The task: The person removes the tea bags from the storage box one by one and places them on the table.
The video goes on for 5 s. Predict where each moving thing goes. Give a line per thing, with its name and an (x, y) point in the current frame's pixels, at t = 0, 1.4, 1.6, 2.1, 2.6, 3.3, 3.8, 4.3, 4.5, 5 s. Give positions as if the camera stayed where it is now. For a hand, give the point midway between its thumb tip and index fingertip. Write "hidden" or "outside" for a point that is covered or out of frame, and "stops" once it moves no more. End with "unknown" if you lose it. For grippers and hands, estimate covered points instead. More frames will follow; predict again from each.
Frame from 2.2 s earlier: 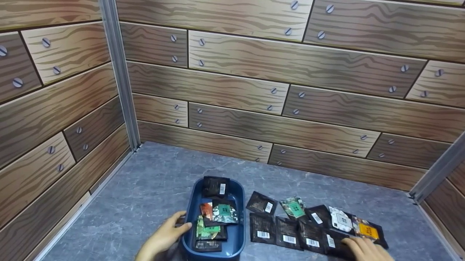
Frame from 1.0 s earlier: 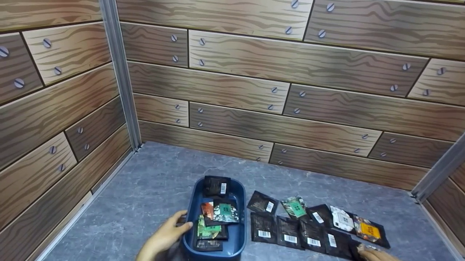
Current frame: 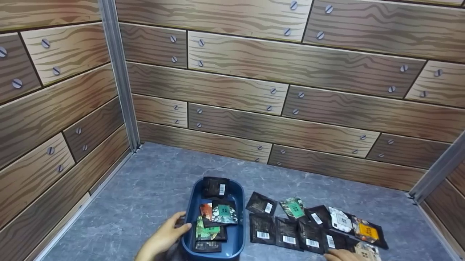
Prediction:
teal and white floral tea bag: (224, 212) (224, 212) (224, 212) (218, 212) (217, 214) (216, 211) (213, 210) (221, 213) (231, 215) (259, 231)

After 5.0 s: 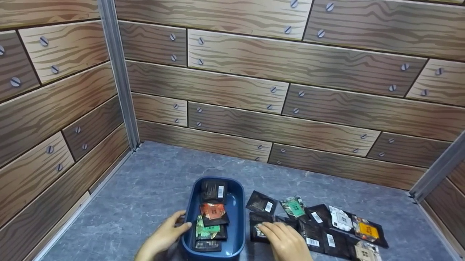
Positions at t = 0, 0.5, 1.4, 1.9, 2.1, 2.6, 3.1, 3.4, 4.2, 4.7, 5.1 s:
teal and white floral tea bag: (259, 230) (264, 241) (260, 250) stops
red patterned tea bag: (214, 214) (214, 214) (214, 214) (214, 214) (214, 214) (214, 214) (208, 212) (209, 212) (212, 210) (221, 210) (244, 210)
right hand: (269, 229) (267, 246) (264, 253) (258, 234) (247, 230) (225, 223) (217, 219) (215, 220) (220, 210) (233, 213) (257, 213)

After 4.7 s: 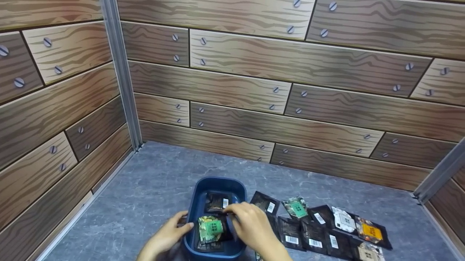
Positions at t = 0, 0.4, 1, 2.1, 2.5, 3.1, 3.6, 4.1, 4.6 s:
red patterned tea bag: (223, 211) (248, 212) (279, 226) (292, 242) (292, 244) stops
right hand: (235, 214) (259, 214) (288, 226) (289, 257) (290, 259) (284, 250) (260, 238) (235, 235) (218, 231)

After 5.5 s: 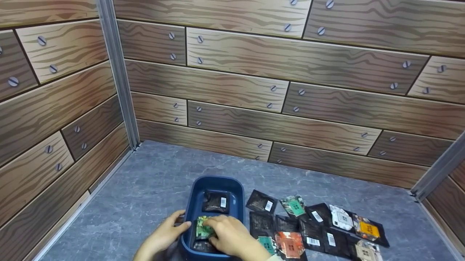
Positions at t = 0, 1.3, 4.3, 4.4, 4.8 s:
green and yellow tea bag: (204, 228) (216, 234) hidden hidden hidden
right hand: (214, 232) (223, 239) unknown

